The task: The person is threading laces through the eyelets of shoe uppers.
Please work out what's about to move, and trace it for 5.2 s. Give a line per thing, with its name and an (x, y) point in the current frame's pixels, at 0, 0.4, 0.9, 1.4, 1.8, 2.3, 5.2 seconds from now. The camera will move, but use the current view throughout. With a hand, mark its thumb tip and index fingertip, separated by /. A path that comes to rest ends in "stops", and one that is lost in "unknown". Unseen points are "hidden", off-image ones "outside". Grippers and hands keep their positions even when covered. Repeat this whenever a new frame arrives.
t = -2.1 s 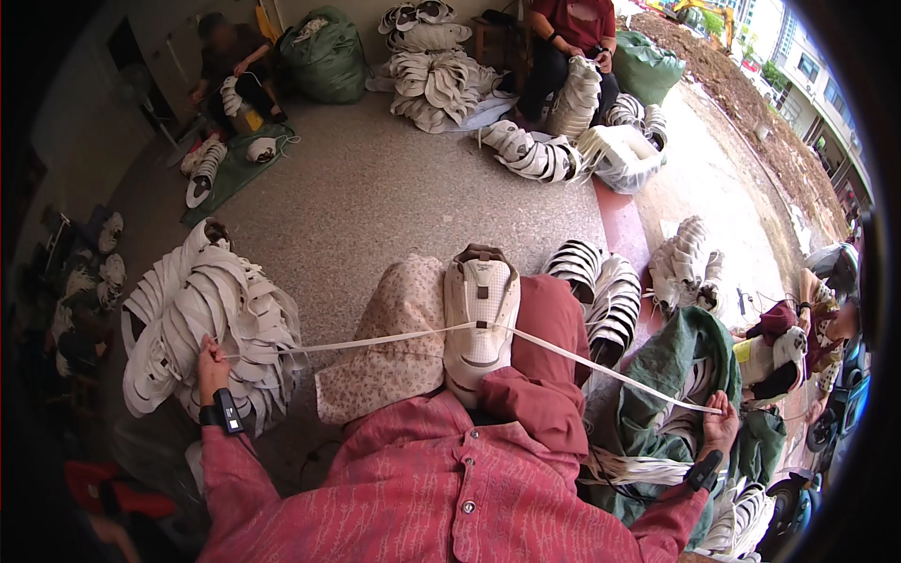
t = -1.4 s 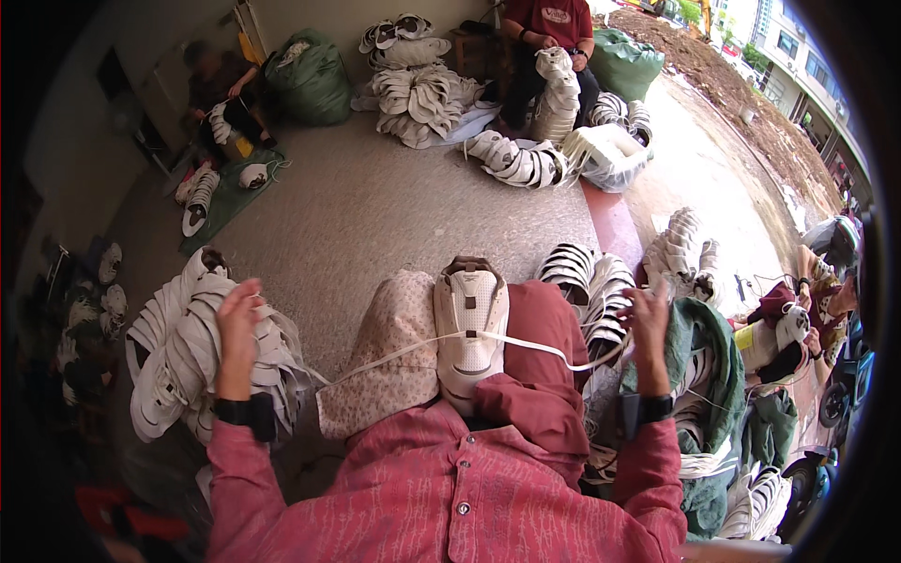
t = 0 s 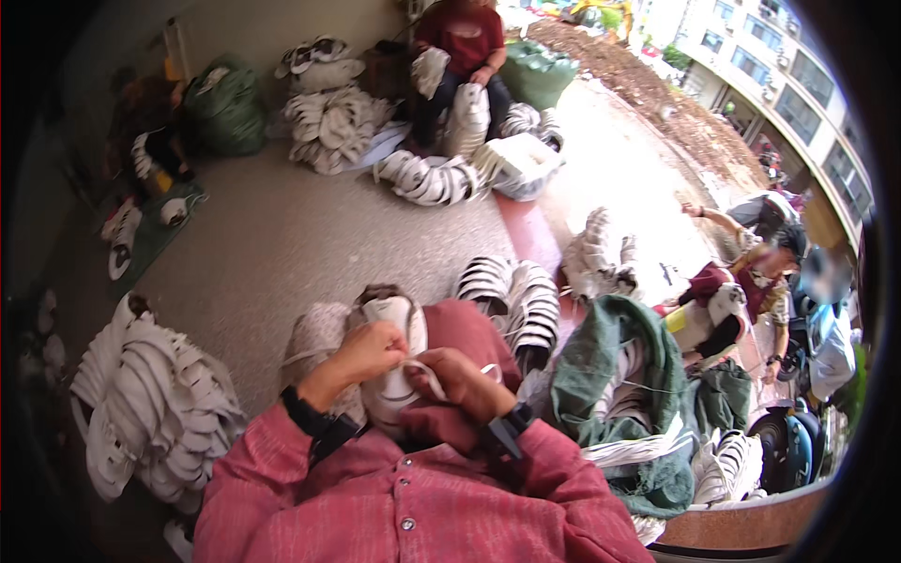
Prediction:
white shoelace: (411, 377) (409, 351) (387, 357) (387, 362) (386, 360) (393, 353) (364, 376)
left hand: (406, 351)/(405, 348) (398, 351)/(401, 345) (397, 354)/(402, 348) (402, 354)/(408, 350) (396, 319)/(400, 316) (385, 318)/(400, 302) (365, 376)/(365, 346)
right hand: (411, 359)/(414, 372) (406, 359)/(407, 333) (414, 368)/(407, 343) (412, 358)/(418, 342) (416, 358)/(416, 340) (410, 337)/(403, 337) (370, 350)/(371, 349)

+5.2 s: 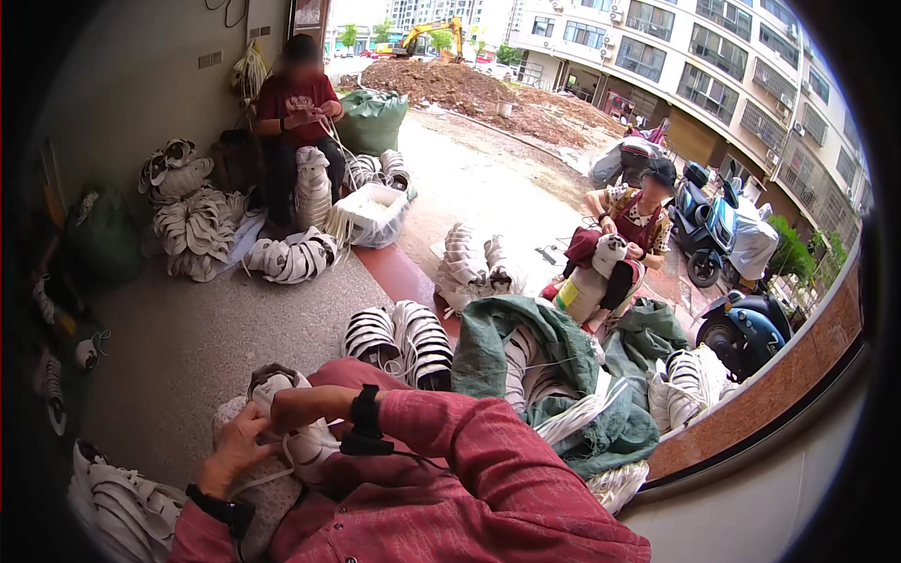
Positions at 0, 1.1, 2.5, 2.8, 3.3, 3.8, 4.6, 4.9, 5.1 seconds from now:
white shoelace: (287, 453) (287, 449) (302, 423) (295, 427) stops
left hand: (284, 452)/(274, 427) (280, 446)/(272, 427) (294, 433)/(282, 425) (272, 392)/(261, 370) (237, 379)/(250, 379) (256, 389)/(265, 380) (249, 389)/(265, 393) (240, 383)/(254, 390) (244, 387)/(258, 398)
right hand: (285, 430)/(285, 429) (296, 428)/(295, 422) (270, 312)/(269, 311) (262, 360)/(261, 361) (248, 369)/(246, 361) (249, 377)/(250, 373) (251, 379)/(245, 378) (245, 377)/(244, 378) (243, 376)/(240, 375)

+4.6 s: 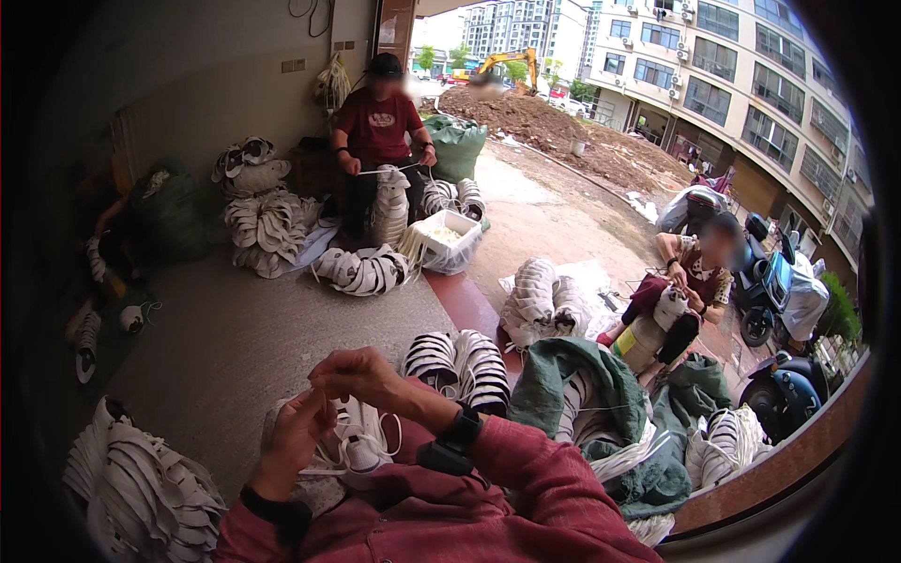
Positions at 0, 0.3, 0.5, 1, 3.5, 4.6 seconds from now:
white shoe upper: (359, 431) (359, 431) (359, 431) (359, 431) (341, 423) (349, 433)
white shoelace: (355, 431) (354, 430) (355, 433) (349, 435) (373, 413) (354, 432)
left hand: (316, 391)/(330, 398) (308, 384)/(321, 393) (312, 389)/(323, 401) (320, 392)/(326, 394) (407, 462)/(405, 436) (332, 424)/(331, 420)
right hand: (322, 383)/(315, 381) (315, 380)/(312, 380) (313, 379)/(308, 377) (323, 368)/(319, 379) (591, 66)/(580, 68) (381, 426)/(383, 430)

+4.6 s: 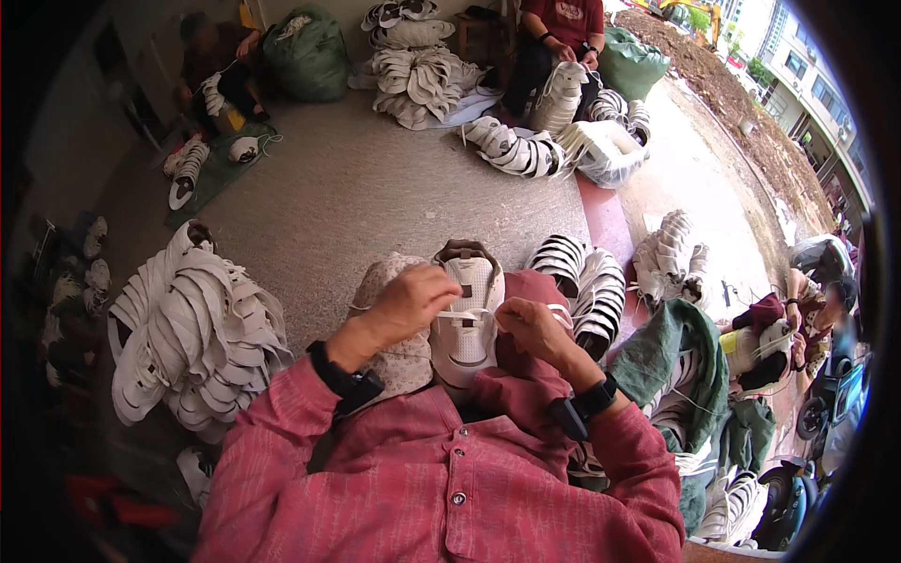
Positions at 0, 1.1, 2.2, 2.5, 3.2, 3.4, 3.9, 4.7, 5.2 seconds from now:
left hand: (451, 299)/(451, 295) (482, 315)/(488, 311) (398, 286)/(394, 272) (456, 292)/(448, 270) (414, 234)/(403, 247) (368, 201)/(362, 215) (396, 278)/(416, 289) (192, 250)/(198, 242) (381, 258)/(387, 262)
right hand: (500, 319)/(499, 323) (501, 317)/(499, 296) (510, 302)/(513, 297) (502, 336)/(503, 331) (507, 330)/(498, 319) (508, 327)/(503, 319) (471, 294)/(475, 289) (667, 326)/(662, 328) (486, 318)/(489, 309)

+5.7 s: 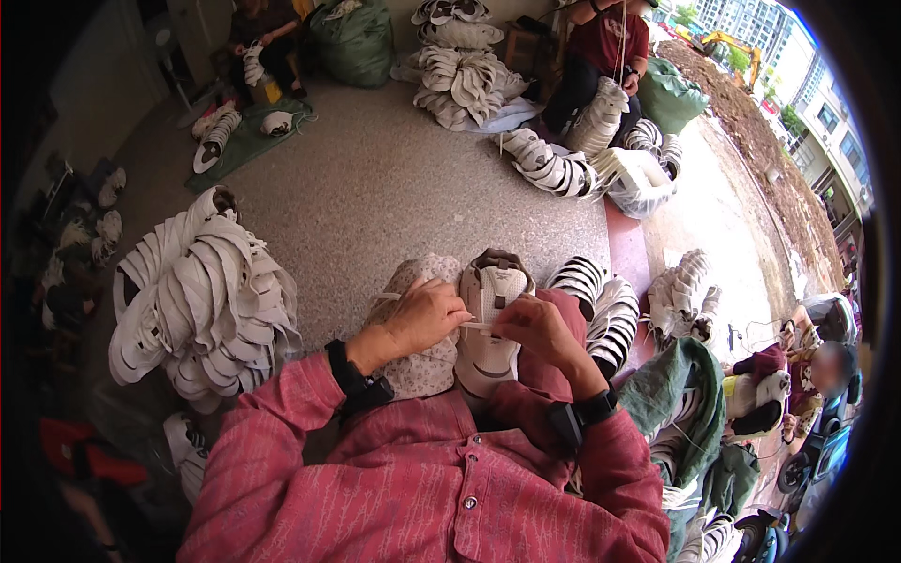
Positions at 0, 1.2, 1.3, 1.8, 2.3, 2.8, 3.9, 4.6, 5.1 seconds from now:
white shoelace: (483, 325) (483, 323) (481, 324) (495, 319) (501, 327) (533, 316) (495, 316) stops
left hand: (466, 318)/(461, 316) (465, 322)/(481, 290) (463, 328)/(481, 301) (474, 333)/(476, 317) (477, 333)/(472, 325) (512, 349)/(525, 329) (331, 261)/(347, 266) (339, 262)/(339, 282) (507, 300)/(512, 295)
right hand: (498, 329)/(500, 324) (491, 309)/(490, 305) (488, 317)/(487, 312) (510, 299)/(510, 297) (656, 241)/(651, 236) (737, 279)/(733, 266) (701, 321)/(697, 317) (699, 312)/(695, 315) (534, 325)/(530, 326)

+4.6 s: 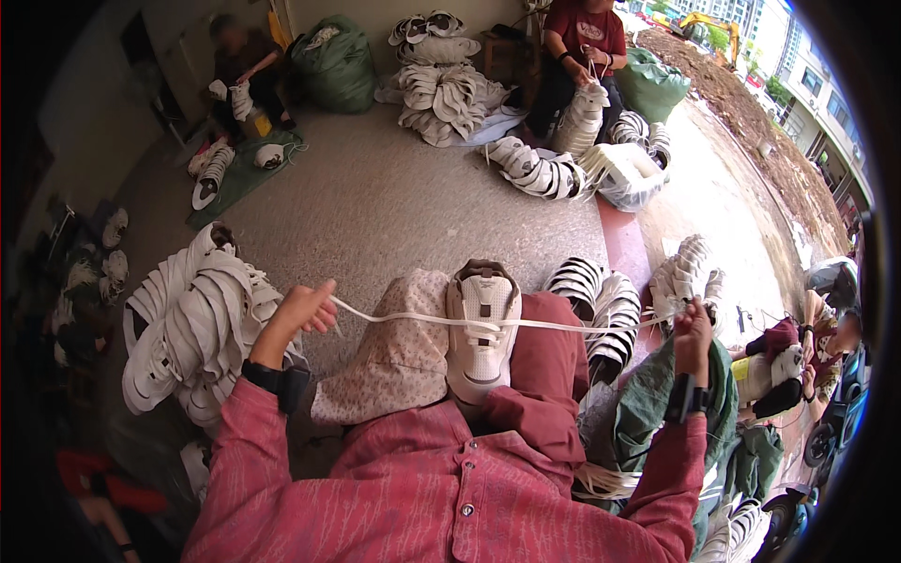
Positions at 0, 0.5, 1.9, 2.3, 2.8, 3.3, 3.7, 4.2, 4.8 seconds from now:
white shoelace: (484, 324) (487, 326) (500, 335) (504, 335) (489, 335) (476, 327) (482, 326) (480, 329) (473, 322)
left hand: (331, 286)/(333, 305) (493, 307)/(498, 302) (501, 326)/(506, 320) (500, 330)/(505, 320) (484, 285)/(480, 281) (384, 265)/(384, 267) (458, 312)/(456, 305) (452, 341)/(455, 351) (366, 250)/(385, 251)
right hand: (697, 297)/(693, 301) (524, 330)/(521, 331) (515, 330)/(516, 331) (518, 333)/(518, 310) (517, 334)/(522, 313) (526, 313)/(519, 301) (523, 334)/(520, 327) (523, 329)/(531, 318) (507, 305)/(512, 299)

